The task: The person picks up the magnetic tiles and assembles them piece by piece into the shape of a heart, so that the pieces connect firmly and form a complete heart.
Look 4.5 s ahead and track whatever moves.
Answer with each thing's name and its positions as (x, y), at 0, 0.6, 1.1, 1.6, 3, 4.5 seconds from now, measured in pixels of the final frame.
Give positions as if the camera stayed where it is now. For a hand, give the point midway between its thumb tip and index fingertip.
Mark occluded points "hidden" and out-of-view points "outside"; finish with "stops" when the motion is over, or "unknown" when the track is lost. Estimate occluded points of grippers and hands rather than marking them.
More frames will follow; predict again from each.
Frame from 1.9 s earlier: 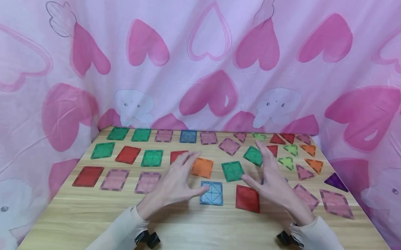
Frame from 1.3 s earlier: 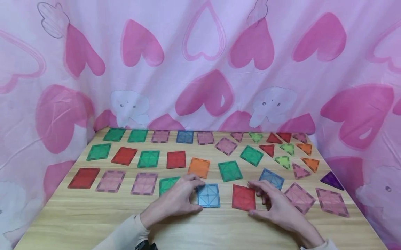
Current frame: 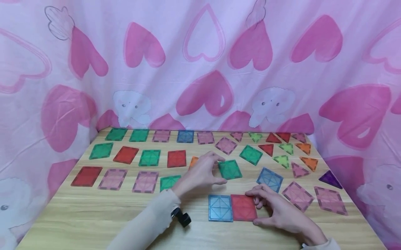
red square tile: (244, 208) (247, 208) (247, 210) (249, 216) stops
green square tile: (230, 169) (229, 172) (222, 186) (220, 191) (222, 194) (221, 188)
blue square tile: (270, 180) (270, 180) (270, 180) (267, 179) (244, 194) (245, 190)
left hand: (227, 173) (229, 174) (222, 187) (219, 196) (221, 197) (220, 192)
right hand: (249, 209) (253, 209) (252, 211) (264, 190) (250, 194) unknown

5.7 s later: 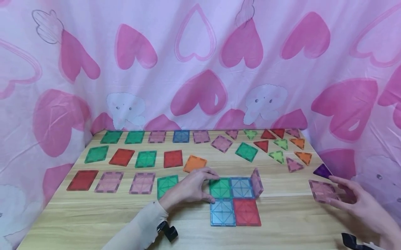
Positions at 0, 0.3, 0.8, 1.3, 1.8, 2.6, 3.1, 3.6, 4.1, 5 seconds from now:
pink square tile: (324, 192) (320, 192) (309, 191) (282, 197) (280, 196) (273, 211) (264, 208) (262, 205) stops
left hand: (219, 191) (219, 191) (219, 191) (219, 190) (219, 190) (219, 190) (219, 190) (219, 190) (225, 182) (249, 163)
right hand: (330, 187) (322, 191) (313, 194) (290, 201) (283, 201) (270, 214) (263, 212) (260, 208) (263, 206) (262, 205)

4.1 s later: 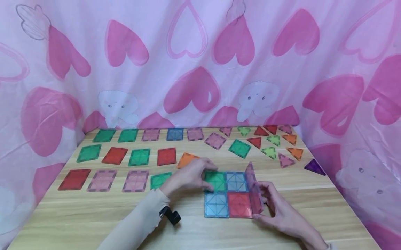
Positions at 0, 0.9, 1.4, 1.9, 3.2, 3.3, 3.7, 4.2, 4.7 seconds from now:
blue square tile: (216, 205) (216, 205) (216, 205) (217, 203) (217, 192) stops
red square tile: (240, 205) (240, 205) (240, 205) (240, 201) (240, 192) stops
green square tile: (216, 181) (216, 181) (216, 181) (214, 181) (216, 171) stops
blue square tile: (236, 182) (236, 182) (236, 182) (234, 179) (236, 171) stops
pink square tile: (251, 175) (251, 175) (251, 175) (246, 172) (249, 165) stops
pink square tile: (256, 199) (256, 200) (255, 198) (253, 194) (254, 186) stops
green square tile: (240, 149) (241, 152) (235, 162) (234, 157) stops
pink square tile: (215, 141) (215, 141) (215, 141) (215, 141) (215, 141) (215, 141) (216, 141) (211, 151) (214, 151)
left hand: (218, 179) (242, 160) (235, 165) (229, 158) (213, 168) (215, 160) (217, 150) (212, 156) (212, 152)
right hand: (255, 202) (254, 200) (254, 199) (253, 193) (253, 185) stops

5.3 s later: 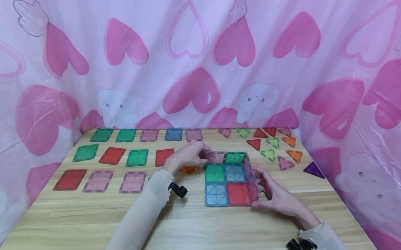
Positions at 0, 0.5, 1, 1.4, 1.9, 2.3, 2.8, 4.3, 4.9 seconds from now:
pink square tile: (248, 167) (248, 167) (248, 167) (248, 167) (241, 162) stops
pink square tile: (253, 187) (253, 187) (253, 188) (252, 187) (247, 181) stops
green square tile: (236, 158) (236, 158) (236, 158) (236, 158) (230, 153) stops
orange square tile: (188, 169) (189, 165) (192, 163) (200, 166) stops
pink square tile: (194, 135) (194, 135) (194, 135) (194, 135) (194, 135) (194, 135) (196, 139) (186, 153) (197, 186)
left hand: (211, 161) (191, 167) (195, 165) (200, 167) (199, 161) (193, 144) (196, 150) (182, 151) (198, 190)
right hand: (252, 186) (253, 186) (253, 186) (251, 185) (247, 180) stops

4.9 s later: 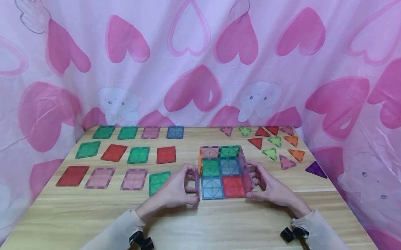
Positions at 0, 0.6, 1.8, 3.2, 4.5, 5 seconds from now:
blue square tile: (212, 188) (212, 181) (209, 180) stops
red square tile: (234, 187) (233, 183) (229, 179) stops
pink square tile: (197, 184) (201, 174) (198, 176) stops
red square tile: (166, 155) (166, 155) (166, 154) (234, 197) (235, 188) (235, 188)
left hand: (198, 188) (200, 179) (168, 155) (235, 198) (190, 148) (164, 181)

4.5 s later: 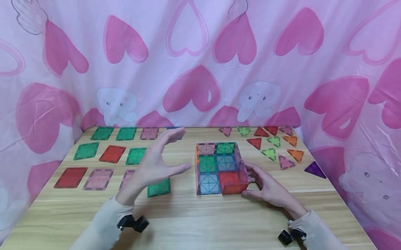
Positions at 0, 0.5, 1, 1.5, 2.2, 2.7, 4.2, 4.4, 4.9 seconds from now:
green square tile: (159, 187) (159, 183) (164, 188) (185, 199) (208, 192) stops
blue square tile: (170, 128) (170, 128) (170, 128) (170, 128) (170, 128) (170, 128) (183, 137) (202, 141) (226, 152)
left hand: (189, 149) (163, 182) (170, 188) (185, 206) (200, 195) (188, 176) (183, 138) (201, 142) (226, 152)

